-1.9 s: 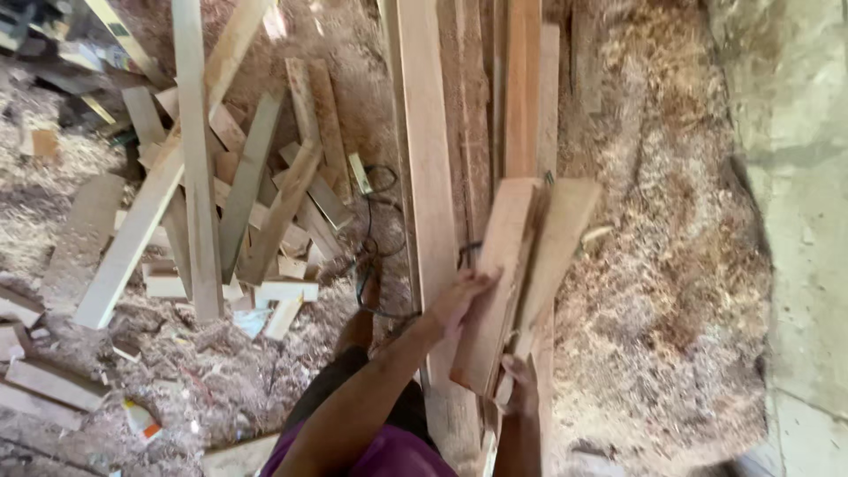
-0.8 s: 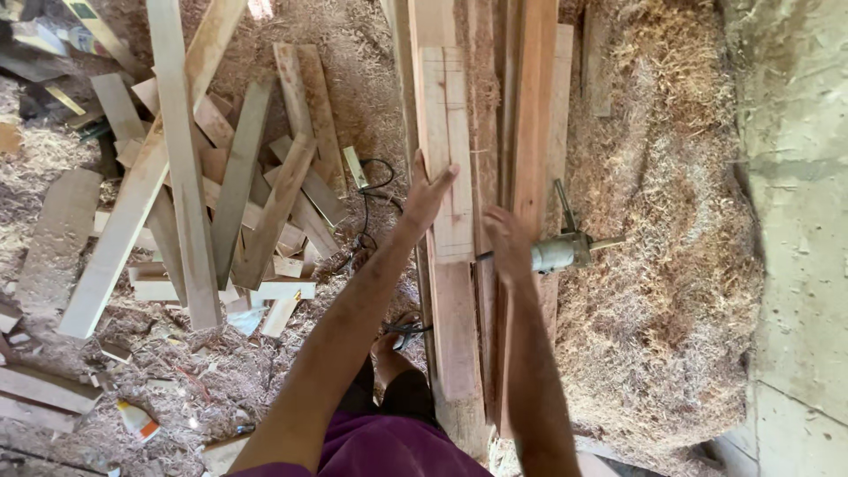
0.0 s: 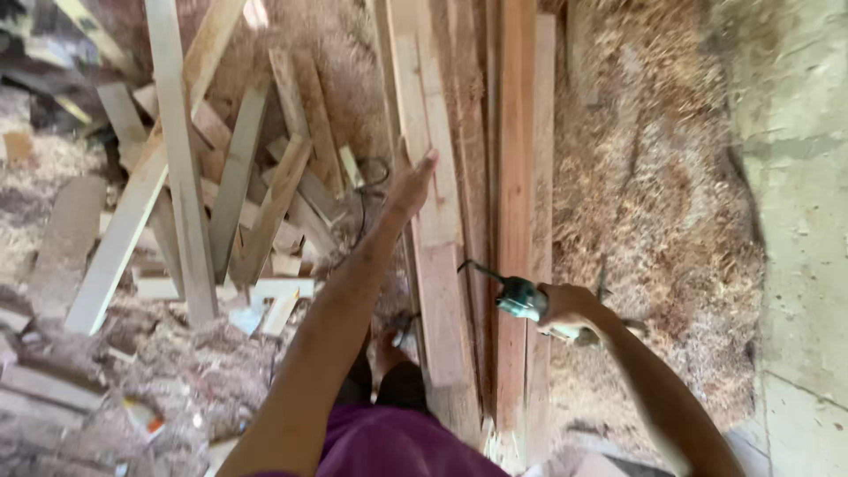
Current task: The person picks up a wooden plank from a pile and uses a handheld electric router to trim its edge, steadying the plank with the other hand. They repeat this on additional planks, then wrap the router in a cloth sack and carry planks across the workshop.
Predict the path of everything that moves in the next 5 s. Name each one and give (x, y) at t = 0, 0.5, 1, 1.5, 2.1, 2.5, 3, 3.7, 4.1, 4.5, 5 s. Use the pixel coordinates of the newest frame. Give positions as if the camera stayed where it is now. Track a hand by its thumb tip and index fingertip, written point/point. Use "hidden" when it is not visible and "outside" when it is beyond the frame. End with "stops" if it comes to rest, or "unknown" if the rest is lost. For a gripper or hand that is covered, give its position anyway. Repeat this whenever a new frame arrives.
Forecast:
teal handheld electric router: (546, 309) (538, 390) (525, 386) (523, 421) (503, 397) (511, 227) (505, 93) (528, 119) (528, 83) (501, 19) (496, 37)
short pale plank with pencil lines: (428, 139) (430, 143) (430, 143) (430, 143) (430, 143) (430, 143) (430, 143) (430, 143) (440, 121) (439, 129) (437, 128)
left hand: (440, 142)/(397, 124) (449, 318)/(399, 302) (472, 321)/(410, 303) (469, 320)/(412, 293) (459, 291)/(451, 277) (498, 271)/(532, 161) (509, 134)/(538, 48) (465, 56)/outside (449, 50)/(403, 12) (421, 56)/(401, 40) (420, 45)/(402, 30)
right hand: (542, 335)/(535, 299) (526, 408)/(532, 377) (515, 403)/(522, 368) (513, 430)/(517, 392) (479, 362)/(508, 354) (469, 203)/(524, 186) (473, 111)/(499, 78) (492, 135)/(521, 103) (487, 104)/(521, 74) (468, 38)/(505, 15) (454, 64)/(477, 42)

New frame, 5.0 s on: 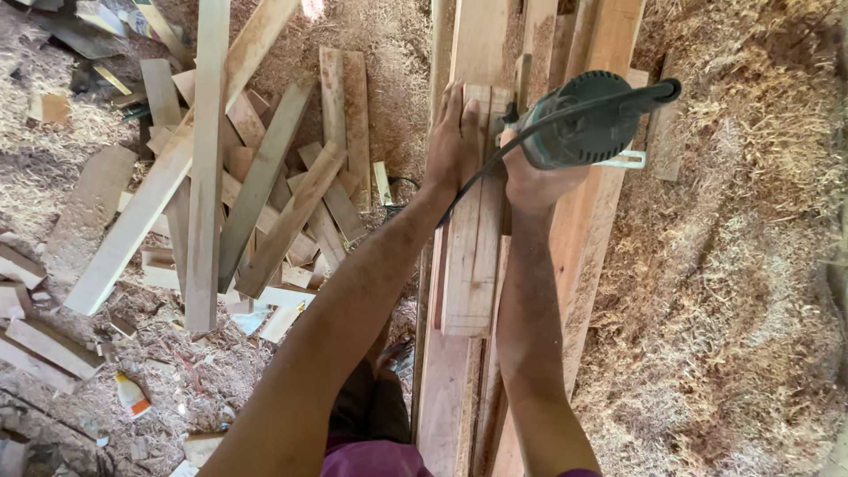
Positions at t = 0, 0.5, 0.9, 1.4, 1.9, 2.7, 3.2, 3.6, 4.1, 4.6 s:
teal handheld electric router: (572, 125) (570, 172) (566, 211) (557, 284) (554, 304) (580, 103) (543, 331) (570, 169) (613, 103) (644, 344)
left hand: (474, 95)/(457, 70) (478, 86)/(458, 57) (478, 83)/(459, 55) (476, 89)/(459, 61) (475, 90)/(458, 64) (474, 89)/(457, 65) (470, 96)/(452, 77) (469, 103)/(451, 84) (471, 98)/(453, 79) (510, 231)/(453, 169)
right hand: (510, 131)/(545, 111) (510, 176)/(550, 159) (509, 209)/(563, 189) (502, 267)/(552, 255) (496, 284)/(542, 271) (515, 112)/(561, 96) (493, 314)/(527, 288) (513, 171)/(558, 153) (549, 103)/(593, 89) (596, 318)/(628, 310)

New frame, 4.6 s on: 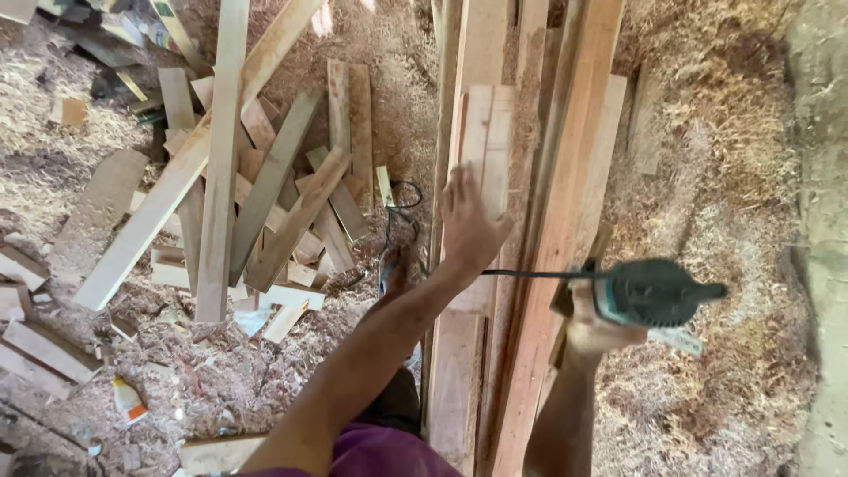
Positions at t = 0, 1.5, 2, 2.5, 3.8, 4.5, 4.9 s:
teal handheld electric router: (636, 294) (564, 135) (562, 152) (553, 230) (545, 261) (558, 175) (559, 139)
short pale plank with pencil lines: (482, 196) (388, 96) stops
left hand: (515, 209)/(465, 153) (479, 121)/(470, 95) (477, 112)/(470, 85) (478, 109)/(471, 79) (478, 109)/(461, 76) (480, 106)/(461, 75) (485, 105)/(461, 71)
right hand: (594, 275)/(621, 268) (514, 137)/(548, 119) (511, 160)/(545, 142) (506, 223)/(543, 202) (503, 246)/(527, 239) (508, 175)/(554, 158) (510, 145)/(537, 130)

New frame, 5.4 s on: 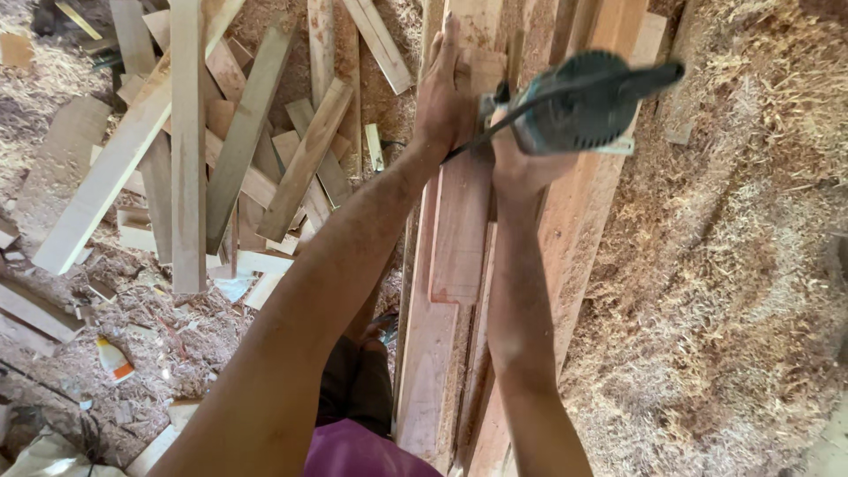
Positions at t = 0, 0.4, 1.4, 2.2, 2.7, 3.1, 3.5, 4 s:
teal handheld electric router: (567, 109) (536, 283) (569, 49) (611, 313) (534, 322) (528, 313) (559, 290) (585, 307)
short reddish plank: (465, 180) (467, 176) (459, 195) (461, 173) (389, 147) (291, 116) (347, 97) (347, 97)
long wooden plank: (429, 339) (429, 339) (429, 339) (429, 339) (429, 339) (429, 339) (429, 339) (452, 128)
left hand: (476, 46)/outside (464, 48)/(450, 3) (466, 60)/(446, 22) (496, 192)/(438, 128) (374, 148)/(354, 99) (301, 92)/(284, 68) (514, 34)/outside (491, 152)/(450, 90)
right hand: (507, 116)/(551, 90) (482, 267)/(514, 240) (509, 52)/(550, 32) (563, 290)/(601, 285) (508, 316)/(535, 299) (504, 310)/(521, 294) (523, 281)/(540, 270) (548, 283)/(582, 279)

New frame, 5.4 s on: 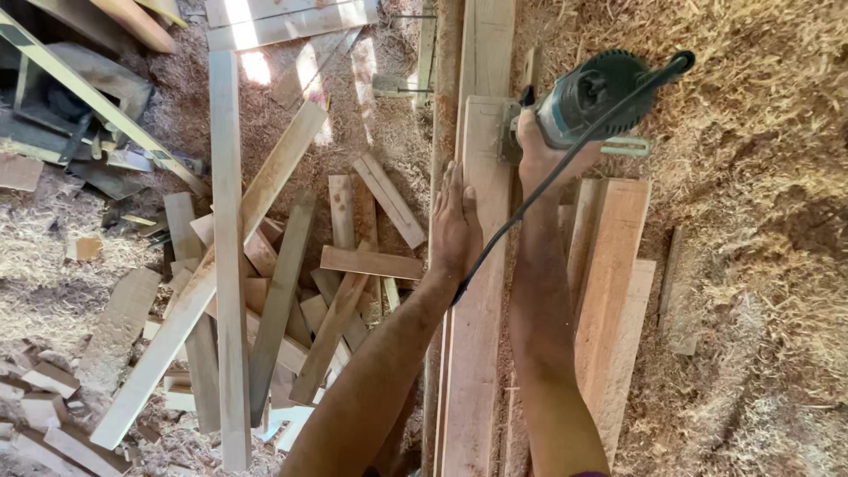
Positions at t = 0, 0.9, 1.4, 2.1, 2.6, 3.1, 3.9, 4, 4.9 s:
teal handheld electric router: (586, 103) (582, 140) (581, 193) (570, 280) (564, 351) (555, 411) outside outside outside
long wooden plank: (477, 311) (480, 311) (480, 319) (477, 369) (473, 406) (471, 442) outside outside outside
left hand: (470, 190)/(457, 160) (473, 183)/(460, 156) (478, 166)/(462, 137) (477, 257)/(456, 218) (469, 324)/(450, 284) (467, 381)/(447, 337) (462, 453)/(442, 409) (463, 459)/(443, 414) (483, 449)/(448, 412)
right hand: (529, 110)/(569, 92) (525, 153)/(572, 136) (520, 194)/(565, 180) (513, 275)/(564, 267) (507, 346)/(559, 337) (503, 408)/(546, 401) outside outside outside

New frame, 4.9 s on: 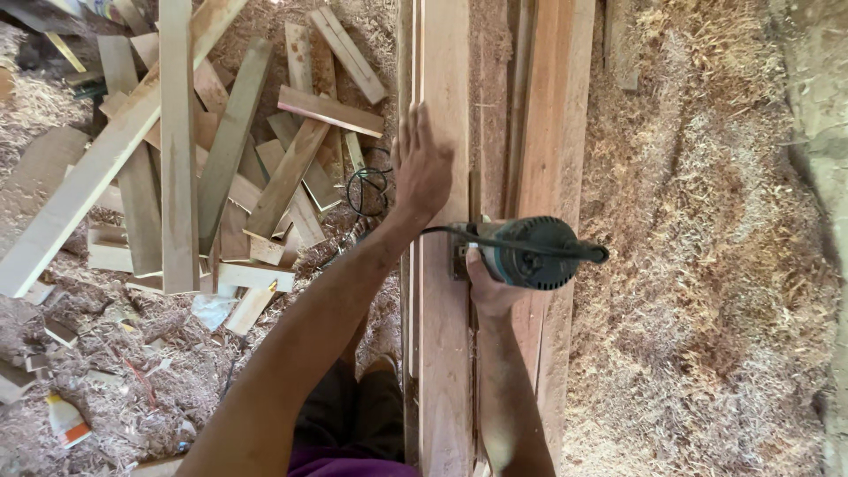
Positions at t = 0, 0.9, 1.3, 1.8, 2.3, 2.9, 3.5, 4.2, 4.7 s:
teal handheld electric router: (525, 253) (525, 136) (529, 162) (528, 217) (530, 305) (532, 374) (526, 348) (526, 235) (524, 167)
long wooden plank: (447, 205) (447, 151) (445, 164) (448, 185) (447, 195) (447, 196) (447, 194) (447, 185) (443, 180)
left hand: (457, 135)/(420, 96) (483, 34)/outside (455, 65)/(420, 32) (447, 122)/(421, 89) (445, 119)/(421, 84) (443, 121)/(421, 85) (442, 120)/(419, 87) stops
right hand: (475, 246)/(506, 225) (476, 137)/(511, 114) (478, 165)/(506, 142) (480, 220)/(513, 199) (482, 293)/(505, 277) (474, 363)/(517, 330) (473, 324)/(509, 311) (476, 231)/(510, 210) (472, 175)/(505, 153)

